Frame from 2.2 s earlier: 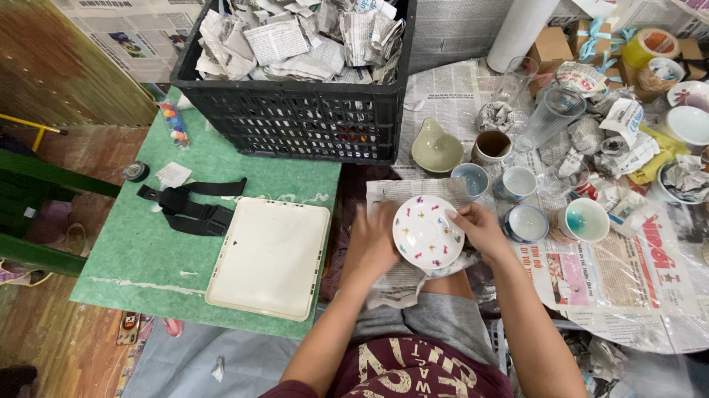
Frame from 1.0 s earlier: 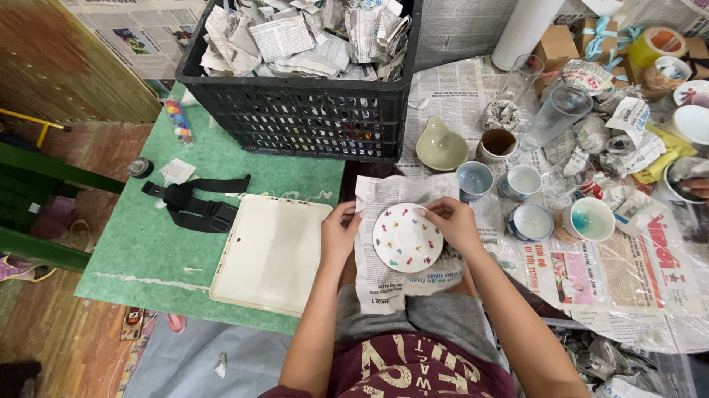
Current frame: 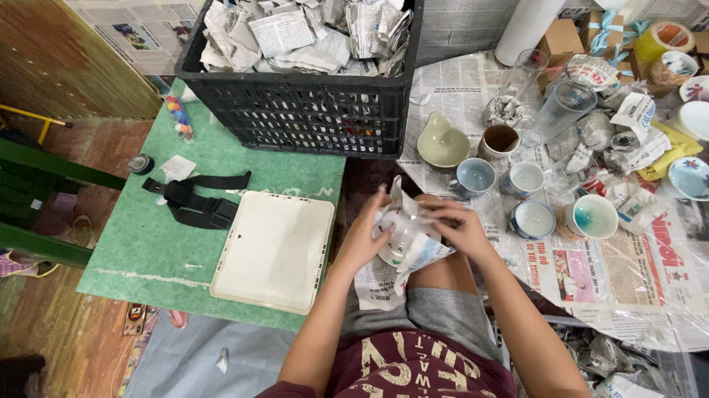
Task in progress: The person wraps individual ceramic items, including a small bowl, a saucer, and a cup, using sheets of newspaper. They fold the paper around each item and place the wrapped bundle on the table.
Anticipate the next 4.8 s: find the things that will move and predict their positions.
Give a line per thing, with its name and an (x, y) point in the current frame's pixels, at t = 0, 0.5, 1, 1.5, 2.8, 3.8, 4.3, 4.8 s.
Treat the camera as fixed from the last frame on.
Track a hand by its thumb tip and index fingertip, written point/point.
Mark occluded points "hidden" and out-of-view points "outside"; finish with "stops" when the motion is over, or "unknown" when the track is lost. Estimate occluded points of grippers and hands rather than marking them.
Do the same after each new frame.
white saucer with colorful pattern: (405, 239) (407, 253) (401, 253) hidden hidden hidden hidden hidden
newspaper sheet with red lettering: (393, 249) (403, 240) (410, 240) (402, 246) (392, 248) (396, 234) (397, 236) (400, 239)
left hand: (392, 229)/(380, 187) (401, 229)/(404, 213) (399, 232)/(402, 219) (417, 249)/(408, 225) (350, 273)/(355, 278) (401, 267)/(404, 257) (356, 244)/(353, 229) (382, 254)/(380, 242)
right hand: (435, 226)/(428, 217) (429, 249)/(420, 239) (452, 248)/(453, 230) (431, 239)/(427, 227) (419, 247)/(436, 226) (413, 274)/(421, 249) (413, 253)/(418, 246) (411, 256)/(411, 245)

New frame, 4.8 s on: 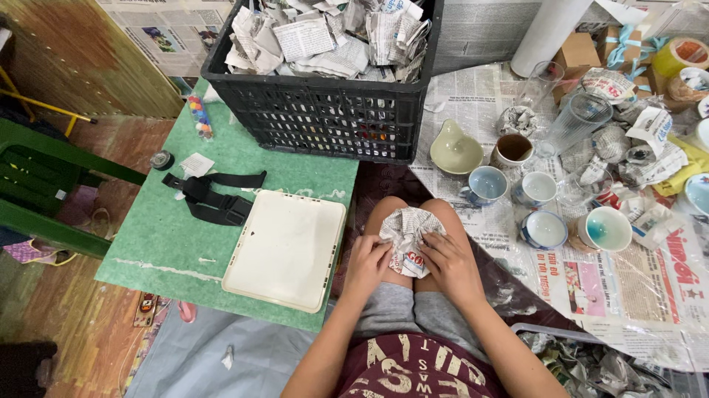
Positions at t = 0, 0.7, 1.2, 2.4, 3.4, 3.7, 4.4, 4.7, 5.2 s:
left hand: (393, 253)/(391, 242) (414, 250)/(417, 232) (420, 249)/(427, 229) (417, 246)/(419, 228) (414, 253)/(411, 233) (389, 215)/(394, 204) (382, 223)/(396, 208) (379, 217)/(402, 202) (383, 225)/(395, 206)
right hand: (422, 257)/(422, 246) (427, 257)/(427, 249) (438, 264)/(433, 253) (425, 255)/(425, 246) (440, 217)/(427, 209) (441, 219)/(426, 212) (445, 223)/(415, 211) (461, 224)/(418, 210) (458, 226)/(424, 208)

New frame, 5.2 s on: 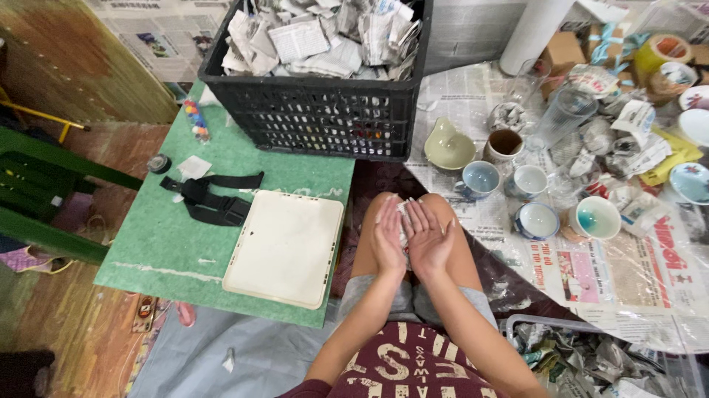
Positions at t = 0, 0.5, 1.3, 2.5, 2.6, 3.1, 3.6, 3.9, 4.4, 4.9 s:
left hand: (379, 221)/(391, 203) (374, 220)/(396, 204) (404, 246)/(403, 221) (406, 239)/(409, 225) (405, 240)/(407, 226) (387, 232)/(385, 207) (401, 248)/(396, 213) (414, 243)/(409, 213) (401, 238)/(403, 214) (369, 228)/(373, 213)
right hand: (453, 220)/(419, 203) (463, 222)/(428, 205) (416, 262)/(421, 227) (417, 252)/(406, 224) (416, 250)/(405, 223) (434, 233)/(432, 222) (412, 256)/(414, 225) (422, 248)/(418, 225) (414, 257)/(414, 224) (405, 248)/(403, 230)

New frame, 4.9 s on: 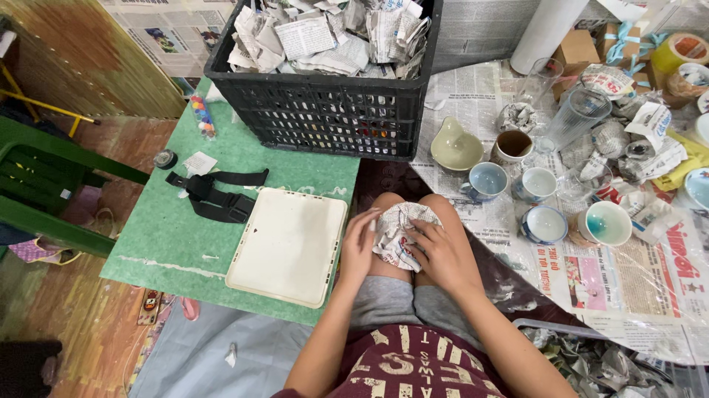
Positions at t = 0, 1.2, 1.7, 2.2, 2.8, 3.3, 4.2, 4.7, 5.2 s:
newspaper sheet with red lettering: (403, 234) (407, 232) (409, 233) (408, 232) (411, 220) (445, 210) outside (647, 205) (642, 201)
small newspaper scrap: (651, 218) (651, 218) (651, 218) (651, 218) (651, 218) (651, 218) hidden hidden (694, 204)
left hand: (373, 227)/(376, 212) (397, 237)/(396, 228) (411, 244)/(407, 226) (403, 236)/(408, 225) (400, 181)/(408, 189) (437, 177)/(445, 164) (514, 179)/(527, 189) (509, 187)/(518, 193) (511, 196)/(520, 203)
right hand: (408, 249)/(407, 231) (410, 245)/(406, 232) (415, 244)/(415, 234) (418, 277)/(410, 239) (425, 237)/(419, 225) (474, 210)/(459, 202) outside (694, 209)/(675, 198) (698, 183)/(687, 213)

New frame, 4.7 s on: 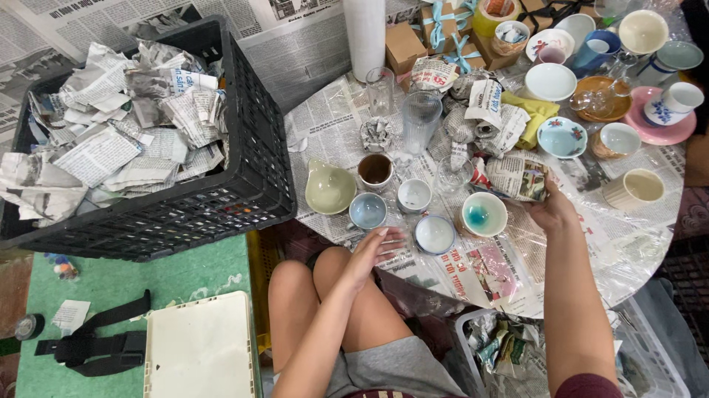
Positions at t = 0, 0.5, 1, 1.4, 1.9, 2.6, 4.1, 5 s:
newspaper sheet with blue lettering: hidden hidden hidden hidden hidden (110, 165) (263, 294) (303, 329)
small newspaper scrap: hidden (552, 161) (565, 173) (423, 240) (309, 237) hidden hidden hidden
left hand: (382, 231)/(395, 230) (390, 236)/(403, 236) (398, 246)/(407, 242) (391, 251)/(393, 238) (286, 245)/(287, 229) (144, 176)/(134, 171) (242, 278)/(246, 274) (238, 325)/(228, 317)
right hand: (550, 174)/(533, 168) (544, 148)/(549, 174) (553, 171)/(579, 173) (412, 243)/(418, 230) (310, 250)/(310, 231) (150, 183)/(158, 179) (283, 334)/(271, 282) (364, 267)/(370, 263)

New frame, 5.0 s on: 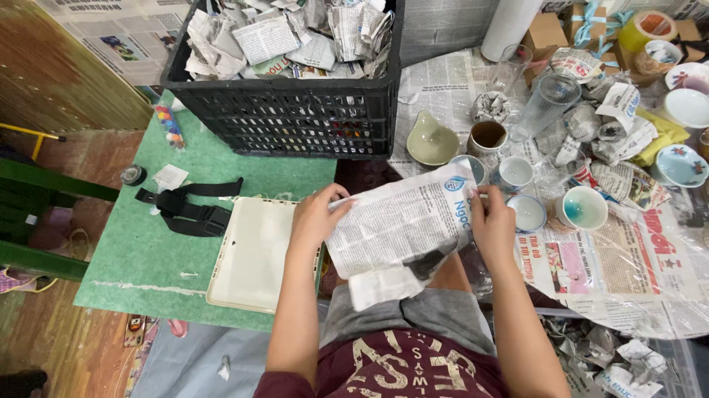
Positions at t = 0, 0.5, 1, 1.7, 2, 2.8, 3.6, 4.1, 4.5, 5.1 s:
newspaper sheet with blue lettering: (401, 230) (404, 224) (403, 226) (396, 229) (396, 227) (385, 230) (384, 231) (394, 228) (385, 224) (387, 226)
small clear glass: (555, 172) (555, 172) (555, 172) (555, 172) (555, 172) (555, 172) (555, 172) (555, 172) (546, 170) (559, 137)
left hand: (350, 205)/(343, 197) (382, 247)/(382, 222) (402, 262)/(385, 218) (383, 239)/(366, 204) (363, 241)/(355, 211) (339, 231)/(337, 235) (343, 244)/(321, 228) (428, 246)/(424, 215) (425, 248)/(428, 213) (440, 258)/(430, 211)
right hand: (473, 197)/(478, 195) (462, 207)/(475, 202) (441, 245)/(463, 227) (435, 236)/(447, 220) (428, 228)/(426, 203) (416, 229)/(428, 202) (418, 229)/(429, 202) (516, 162)/(532, 144) (512, 148)/(519, 142) (578, 144)/(591, 147)

